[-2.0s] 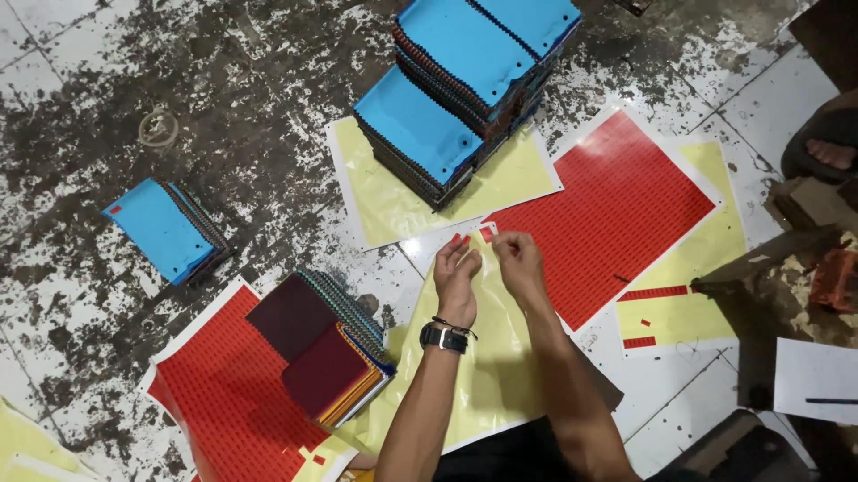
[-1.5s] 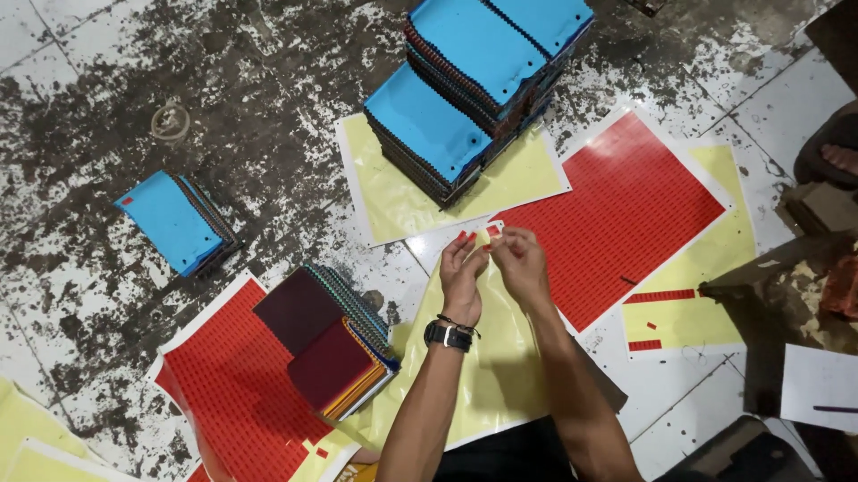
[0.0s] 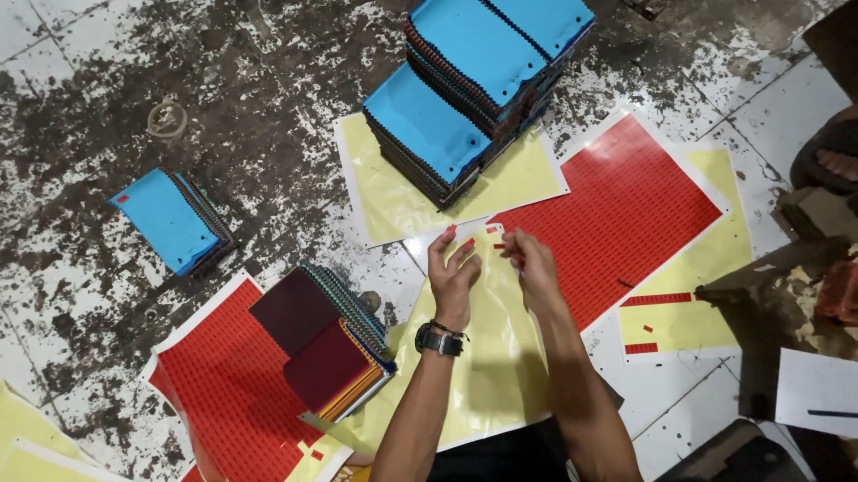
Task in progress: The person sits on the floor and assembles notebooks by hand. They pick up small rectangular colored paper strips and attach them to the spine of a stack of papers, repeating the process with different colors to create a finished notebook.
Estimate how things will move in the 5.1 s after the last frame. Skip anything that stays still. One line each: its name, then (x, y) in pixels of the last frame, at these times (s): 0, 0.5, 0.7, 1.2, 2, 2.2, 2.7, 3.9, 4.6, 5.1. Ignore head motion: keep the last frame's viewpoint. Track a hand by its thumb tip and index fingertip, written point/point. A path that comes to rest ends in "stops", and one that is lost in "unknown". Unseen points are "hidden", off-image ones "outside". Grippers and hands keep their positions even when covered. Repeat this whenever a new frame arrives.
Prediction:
glossy yellow backing sheet: (483, 355) (481, 354) (482, 358) (458, 345) stops
dark maroon fabric swatch: (292, 309) (292, 309) (292, 309) (292, 309) (292, 309) (292, 309) (292, 309) (307, 310) (321, 313) (321, 313)
small red sticker: (492, 230) (491, 227) (491, 228) (429, 257) (272, 329) (263, 311) (273, 304) hidden hidden hidden
small red sticker: (499, 246) (482, 262) (481, 265) (426, 252) hidden hidden hidden hidden (268, 310) (278, 300)
small red sticker: (469, 244) (465, 250) (463, 255) (407, 241) hidden hidden hidden hidden hidden hidden
small red sticker: (450, 230) (447, 232) (448, 238) (388, 230) hidden hidden hidden hidden hidden hidden
left hand: (480, 258)/(453, 233) (482, 262)/(449, 236) (480, 267)/(451, 243) (379, 260)/(384, 237) (235, 366)/(248, 331) (240, 353)/(232, 335) (260, 337)/(263, 326) (255, 340)/(244, 322) (265, 336)/(244, 307) (257, 335)/(254, 317)
right hand: (517, 232)/(503, 238) (485, 236)/(493, 238) (489, 237)/(494, 231) (429, 290)/(434, 288) (286, 329)/(285, 328) (271, 305)/(269, 304) (281, 300)/(282, 299) (282, 294)/(294, 291) (283, 305)/(280, 304) (285, 299)/(285, 299)

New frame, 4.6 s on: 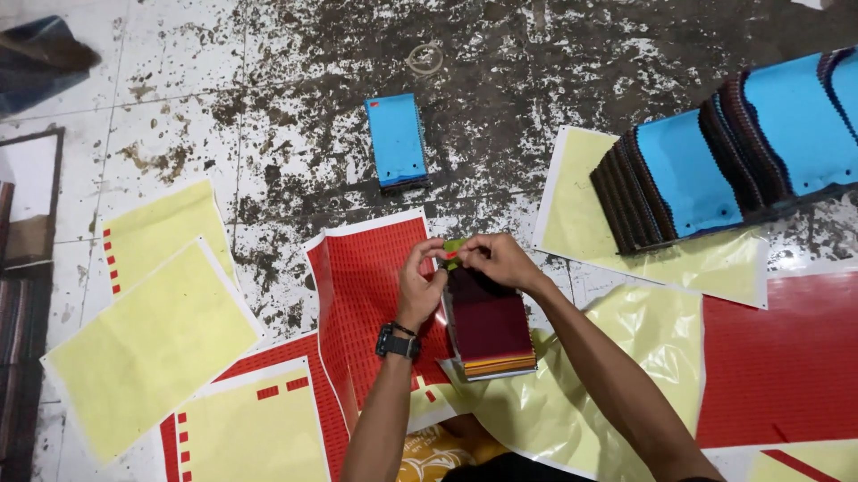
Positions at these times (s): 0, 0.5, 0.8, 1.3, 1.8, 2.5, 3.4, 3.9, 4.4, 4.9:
dark maroon fabric swatch: (480, 281) (480, 281) (480, 281) (478, 282) (489, 327) stops
lime green fabric swatch: (454, 249) (454, 249) (446, 262) (446, 261) (455, 290) stops
turquoise fabric swatch: hidden hidden hidden hidden (452, 255) (452, 255) (463, 259) (460, 276) (474, 285) (474, 285)
small red sticker: hidden hidden hidden hidden (443, 259) (458, 250) (455, 252) hidden hidden hidden
small red sticker: hidden hidden hidden hidden hidden hidden hidden (436, 258) (456, 260) (456, 253)
left hand: (441, 274)/(442, 241) (427, 269)/(434, 253) (437, 267)/(446, 253) (428, 268)/(438, 248) (429, 267)/(430, 242) (431, 266)/(435, 243) (435, 270)/(445, 255) (425, 262)/(421, 237) (446, 265)/(443, 242) (433, 273)/(441, 263)
right hand: (462, 257)/(457, 254) (460, 253)/(457, 252) (459, 254)/(457, 253) (460, 250)/(464, 246) (460, 260)/(455, 255) (462, 253)/(461, 251) (470, 248)/(468, 242) (476, 288)/(474, 277) (468, 267)/(464, 266) (463, 255)/(460, 254)

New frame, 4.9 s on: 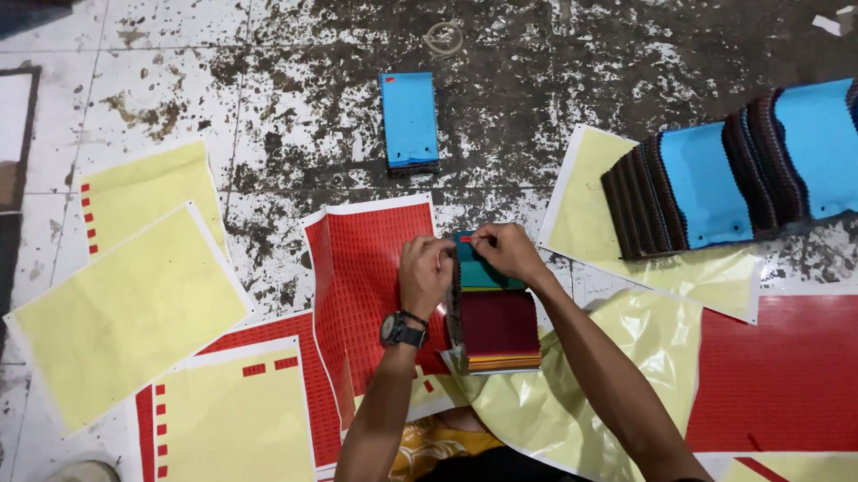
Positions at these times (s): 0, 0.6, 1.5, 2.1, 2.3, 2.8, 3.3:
dark teal fabric swatch: (472, 249) (473, 247) (482, 276) stops
left hand: (443, 258)/(453, 248) (449, 258)/(462, 242) (454, 218)/(470, 215) (443, 245)/(448, 237) (448, 253)/(455, 245) (454, 255)/(469, 240) (445, 250)/(452, 227)
right hand: (473, 242)/(470, 241) (482, 242)/(481, 229) (468, 264)/(461, 258) (477, 246)/(473, 245) (477, 243)/(474, 242) (486, 249)/(484, 225) (484, 242)/(490, 242)

